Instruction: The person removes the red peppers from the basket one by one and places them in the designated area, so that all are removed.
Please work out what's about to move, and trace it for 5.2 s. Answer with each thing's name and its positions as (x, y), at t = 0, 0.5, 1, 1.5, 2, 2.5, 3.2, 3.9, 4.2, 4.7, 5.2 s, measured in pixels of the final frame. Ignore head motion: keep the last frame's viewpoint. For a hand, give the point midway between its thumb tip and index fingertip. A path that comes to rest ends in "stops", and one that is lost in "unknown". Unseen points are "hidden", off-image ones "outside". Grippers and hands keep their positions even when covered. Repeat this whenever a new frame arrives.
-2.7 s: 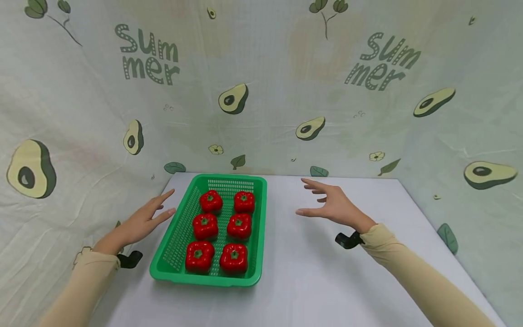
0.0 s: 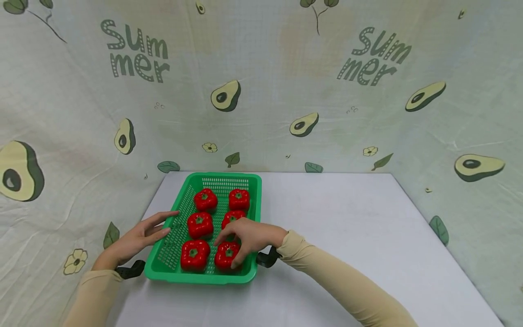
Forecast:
red bell pepper: (229, 257) (227, 257) (226, 254) (228, 240) (243, 212) (259, 193) (276, 183) (281, 191) stops
right hand: (222, 260) (222, 261) (221, 257) (223, 242) (239, 210) (258, 188) (276, 177) (282, 186) stops

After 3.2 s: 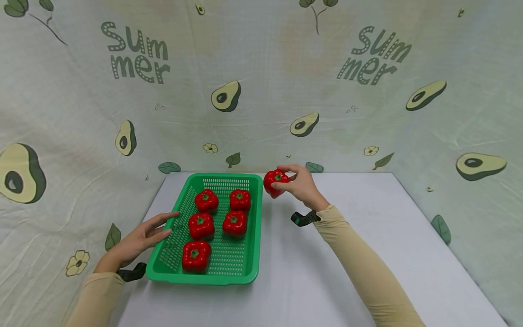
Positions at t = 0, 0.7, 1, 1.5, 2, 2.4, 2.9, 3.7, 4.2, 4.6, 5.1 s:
red bell pepper: (276, 183) (282, 191) stops
right hand: (277, 177) (282, 186) (283, 189) (282, 189) (282, 189) (283, 188) (287, 183) (272, 180) (247, 192) (235, 200) (228, 205)

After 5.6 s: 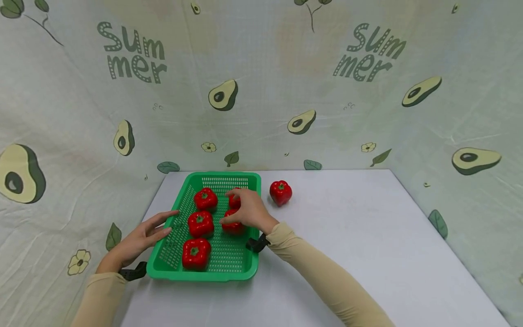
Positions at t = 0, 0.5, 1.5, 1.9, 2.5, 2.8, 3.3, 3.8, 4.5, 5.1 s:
red bell pepper: (234, 222) (234, 222) (233, 222) (231, 219) (234, 210) (241, 203) (254, 191) (273, 182) (293, 173) (303, 174)
right hand: (222, 209) (220, 218) (224, 222) (222, 219) (226, 208) (232, 201) (245, 187) (266, 177) (289, 166) (303, 167)

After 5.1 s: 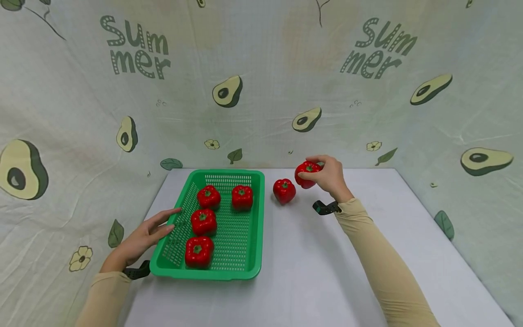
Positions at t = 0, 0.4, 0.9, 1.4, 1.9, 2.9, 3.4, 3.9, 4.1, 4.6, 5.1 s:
red bell pepper: (307, 174) (311, 179) (311, 187) stops
right hand: (307, 167) (310, 172) (310, 180) (310, 184) (309, 184) (310, 177) (298, 172) (281, 172) (271, 173) (253, 180) (241, 182)

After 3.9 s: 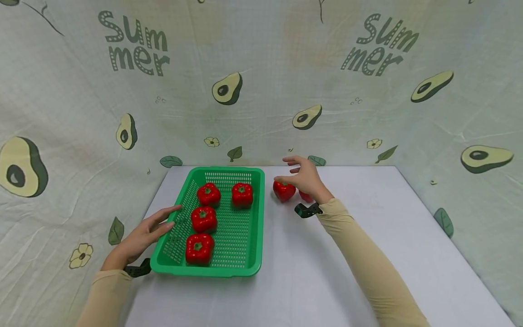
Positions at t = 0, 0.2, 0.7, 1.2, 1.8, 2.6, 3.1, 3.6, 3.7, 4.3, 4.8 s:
right hand: (281, 170) (271, 171) (253, 178) (241, 180) (235, 184) (234, 189) (235, 191) (234, 192) (233, 192) (234, 188) (239, 183)

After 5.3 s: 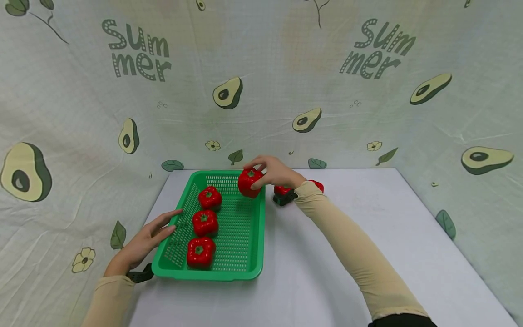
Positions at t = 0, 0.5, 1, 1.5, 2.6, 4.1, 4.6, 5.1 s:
red bell pepper: (251, 183) (265, 176) (286, 167) (313, 165) (340, 182) (337, 193) stops
right hand: (249, 179) (264, 171) (287, 161) (315, 159) (344, 176) (341, 188) stops

